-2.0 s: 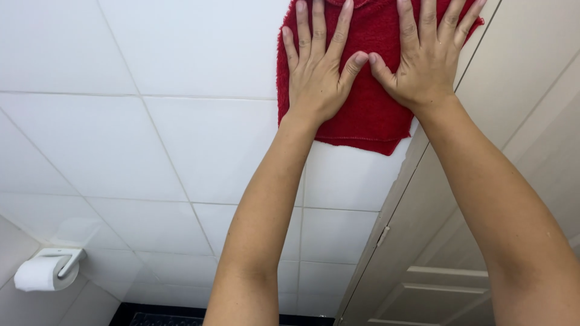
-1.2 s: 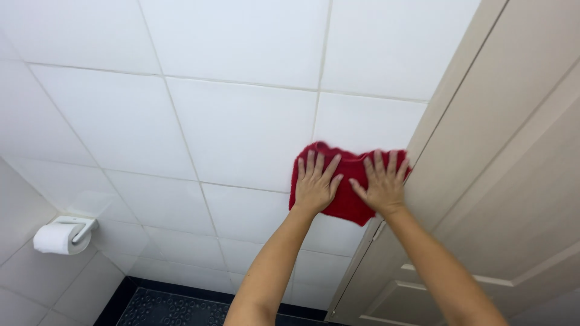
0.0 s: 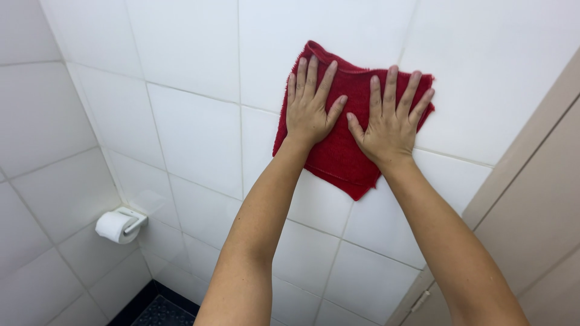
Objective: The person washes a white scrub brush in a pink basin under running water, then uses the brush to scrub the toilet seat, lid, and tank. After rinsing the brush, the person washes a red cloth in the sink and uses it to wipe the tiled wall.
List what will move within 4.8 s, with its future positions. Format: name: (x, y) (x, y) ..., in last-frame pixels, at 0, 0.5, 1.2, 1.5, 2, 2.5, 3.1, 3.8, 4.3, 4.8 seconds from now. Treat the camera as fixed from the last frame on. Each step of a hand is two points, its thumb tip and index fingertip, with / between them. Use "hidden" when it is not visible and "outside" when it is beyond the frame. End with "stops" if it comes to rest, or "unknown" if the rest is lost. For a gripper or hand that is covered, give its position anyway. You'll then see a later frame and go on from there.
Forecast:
red cloth: (349, 120) (317, 115) (302, 212) (303, 168) (286, 112) (252, 125) (237, 205) (247, 157) (241, 130) (240, 131)
left hand: (346, 98)/(335, 66) (311, 94)/(298, 63) (294, 198)/(279, 177) (293, 152)/(277, 127) (277, 89)/(262, 59) (242, 105)/(225, 78) (231, 191)/(212, 171) (241, 142)/(223, 110) (236, 114)/(219, 82) (235, 115)/(216, 85)
right hand: (350, 117)/(376, 76) (320, 114)/(339, 75) (307, 216)/(310, 190) (303, 171)/(316, 136) (278, 120)/(300, 70) (248, 134)/(261, 88) (237, 206)/(241, 176) (247, 164)/(257, 128) (235, 139)/(250, 96) (236, 142)/(245, 99)

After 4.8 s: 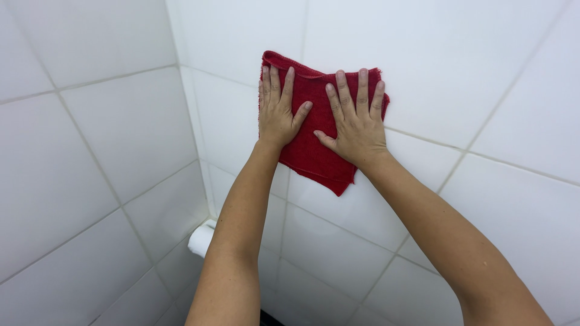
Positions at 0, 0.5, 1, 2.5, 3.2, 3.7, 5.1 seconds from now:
red cloth: (319, 121) (313, 169) (321, 200) (304, 131) (306, 182) (308, 192) (275, 130)
left hand: (312, 102)/(291, 69) (306, 153)/(284, 127) (316, 186)/(291, 161) (297, 107)/(272, 80) (301, 161)/(274, 140) (301, 168)/(274, 146) (269, 96)/(254, 74)
right hand: (314, 134)/(329, 83) (314, 177)/(318, 138) (326, 207)/(325, 176) (298, 142)/(307, 92) (309, 192)/(306, 151) (311, 200)/(307, 160) (271, 142)/(276, 91)

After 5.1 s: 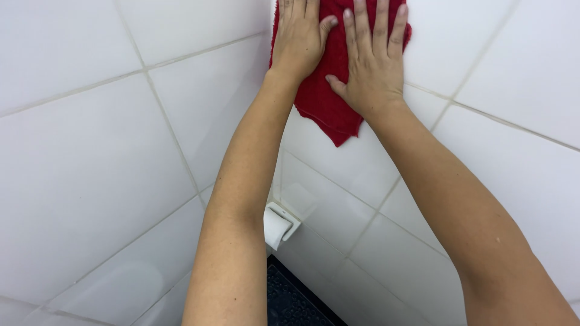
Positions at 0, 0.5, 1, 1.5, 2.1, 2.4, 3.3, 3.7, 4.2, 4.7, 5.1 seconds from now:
red cloth: (336, 62) (335, 66) (319, 139) (311, 191) (369, 160) (370, 173) (338, 230) (416, 209) (432, 235) (376, 266) (373, 257)
left hand: (335, 16)/outside (327, 34)/(317, 8) (315, 118)/(303, 95) (302, 169)/(281, 153) (357, 146)/(339, 106) (357, 161)/(347, 125) (332, 232)/(315, 198) (403, 216)/(392, 167) (418, 239)/(419, 198) (365, 267)/(357, 239) (369, 255)/(362, 225)
right hand: (329, 76)/(347, 9) (323, 81)/(334, 13) (319, 150)/(317, 106) (316, 200)/(306, 165) (366, 178)/(389, 124) (364, 192)/(390, 138) (354, 240)/(348, 214) (418, 232)/(439, 190) (428, 253)/(460, 216) (381, 279)/(390, 252) (382, 272)/(401, 249)

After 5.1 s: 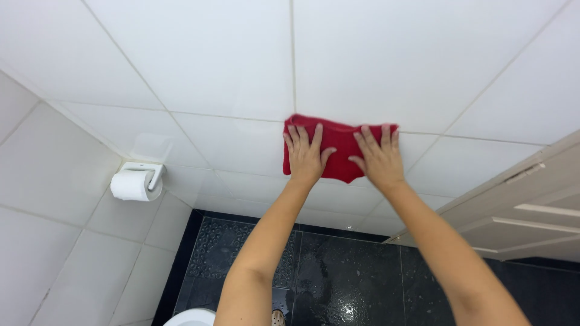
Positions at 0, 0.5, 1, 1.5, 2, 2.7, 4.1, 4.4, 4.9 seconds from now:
red cloth: (338, 149) (428, 90) (508, 82) (475, 141) (472, 181) (473, 205) (425, 213) (421, 189) (377, 187)
left hand: (333, 147)/(319, 124) (417, 90)/(418, 39) (519, 86)/(543, 21) (476, 148)/(482, 105) (441, 189)/(462, 161) (444, 214)/(463, 185) (408, 218)/(408, 200) (410, 198)/(404, 174) (374, 190)/(361, 167)
right hand: (351, 160)/(359, 134) (436, 115)/(480, 58) (534, 94)/(550, 59) (478, 161)/(504, 114) (471, 198)/(503, 162) (476, 217)/(486, 189) (434, 222)/(435, 202) (416, 204)/(435, 180) (380, 198)/(387, 176)

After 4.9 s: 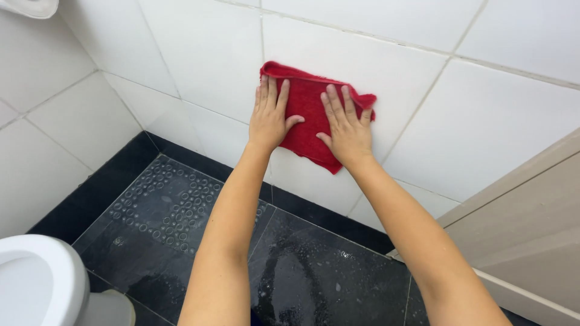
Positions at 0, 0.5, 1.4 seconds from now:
red cloth: (311, 114) (329, 120) (323, 82)
left hand: (307, 120)/(287, 79) (319, 122)/(296, 83) (308, 92)/(289, 38)
right hand: (318, 136)/(323, 94) (336, 144)/(346, 98) (323, 117)/(345, 48)

